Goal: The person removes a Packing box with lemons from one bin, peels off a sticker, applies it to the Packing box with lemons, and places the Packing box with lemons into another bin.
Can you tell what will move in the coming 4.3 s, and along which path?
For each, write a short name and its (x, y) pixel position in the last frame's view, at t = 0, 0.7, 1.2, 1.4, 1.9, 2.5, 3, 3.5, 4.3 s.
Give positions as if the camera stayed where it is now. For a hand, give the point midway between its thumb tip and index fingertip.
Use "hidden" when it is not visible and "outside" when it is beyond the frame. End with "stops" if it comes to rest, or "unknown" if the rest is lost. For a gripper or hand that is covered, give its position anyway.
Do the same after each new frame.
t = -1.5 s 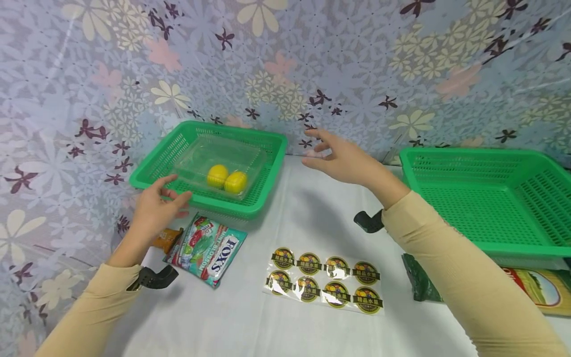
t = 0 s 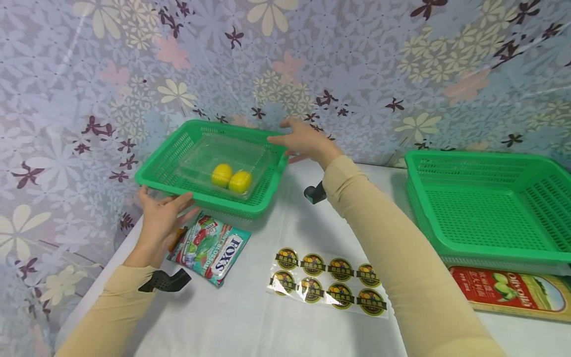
clear plastic box with two lemons: (225, 166) (225, 166) (225, 166) (224, 166) (218, 165) (215, 165) (213, 163) (217, 153) (233, 141)
right hand: (281, 132) (270, 134) (268, 138) (266, 141) (259, 149) (258, 151) (253, 150) (267, 136) (285, 124)

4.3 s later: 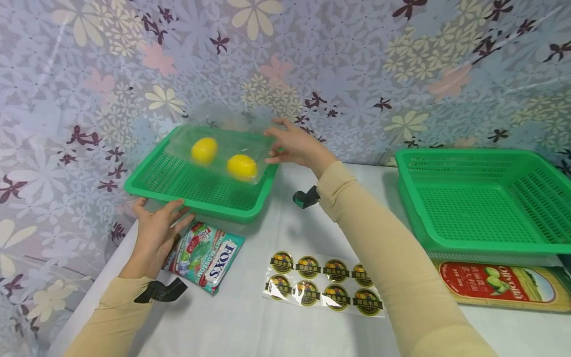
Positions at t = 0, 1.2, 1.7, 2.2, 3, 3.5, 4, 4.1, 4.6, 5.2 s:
clear plastic box with two lemons: (223, 146) (279, 162) (315, 167) (333, 178) (324, 193) stops
left hand: (171, 197) (171, 197) (171, 197) (172, 197) (173, 197) (173, 196) (173, 196) (175, 196) (198, 205) (246, 234)
right hand: (275, 126) (331, 136) (364, 139) (376, 150) (364, 166) (363, 170) (363, 171) (364, 171) (370, 166) (364, 182)

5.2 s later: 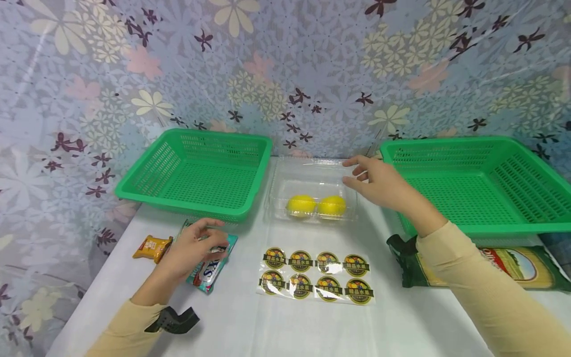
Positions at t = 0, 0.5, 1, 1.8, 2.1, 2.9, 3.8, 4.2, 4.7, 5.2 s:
round black and gold sticker: (275, 258) (275, 258) (275, 258) (275, 255) (274, 254) (275, 254) (277, 257) (281, 251) (285, 243) (289, 235)
left hand: (234, 228) (259, 246) (266, 251) (269, 253) (269, 252) (270, 253) (271, 258) (271, 261) (275, 245) (290, 237)
right hand: (347, 173) (311, 229) (296, 262) (285, 253) (283, 250) (281, 248) (286, 249) (292, 244) (296, 236) (301, 228)

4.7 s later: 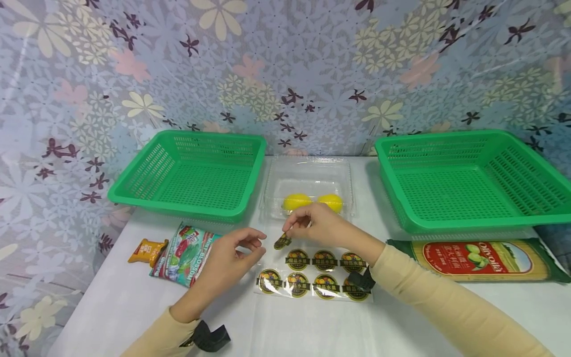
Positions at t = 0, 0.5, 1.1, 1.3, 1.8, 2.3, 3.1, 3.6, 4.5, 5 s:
round black and gold sticker: (283, 241) (286, 233) (288, 228) (286, 221) (295, 204) (301, 196) (307, 182) (312, 174) (309, 176) (309, 177)
left hand: (273, 244) (288, 235) (287, 227) (285, 219) (292, 202) (299, 196) (304, 181) (309, 175) stops
right hand: (293, 234) (298, 226) (301, 221) (301, 216) (311, 210) (320, 203) (327, 186) (332, 178) (328, 180) (329, 181)

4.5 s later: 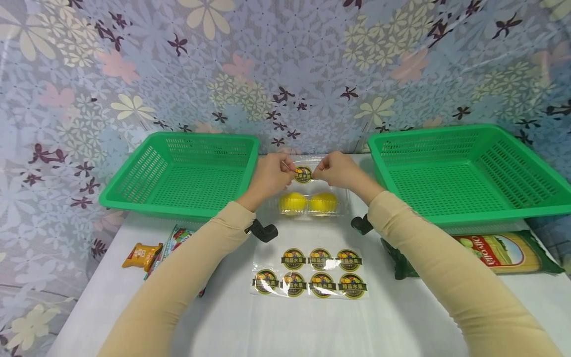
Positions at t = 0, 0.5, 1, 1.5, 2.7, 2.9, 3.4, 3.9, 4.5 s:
left hand: (302, 174) (300, 176) (301, 178) (300, 183) (289, 180) (289, 185) (294, 188) (296, 183) (294, 179)
right hand: (322, 178) (323, 179) (320, 179) (319, 183) (318, 189) (321, 190) (353, 194) (415, 196) (473, 208)

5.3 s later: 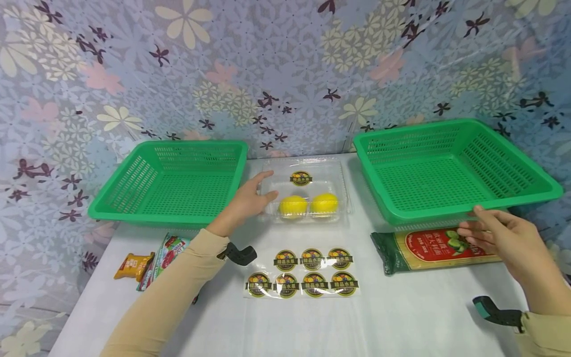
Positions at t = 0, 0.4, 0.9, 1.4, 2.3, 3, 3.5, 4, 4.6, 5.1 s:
clear plastic box with two lemons: (302, 190) (303, 190) (306, 190) (308, 184) (318, 148) (362, 126) (393, 130) (409, 139) (424, 150) (427, 157)
round black and gold sticker: (301, 178) (301, 178) (303, 178) (306, 171) (317, 132) (360, 106) (391, 110) (408, 119) (424, 131) (426, 139)
left hand: (283, 181) (283, 180) (285, 182) (285, 175) (292, 134) (331, 104) (367, 104) (385, 111) (403, 123) (410, 132)

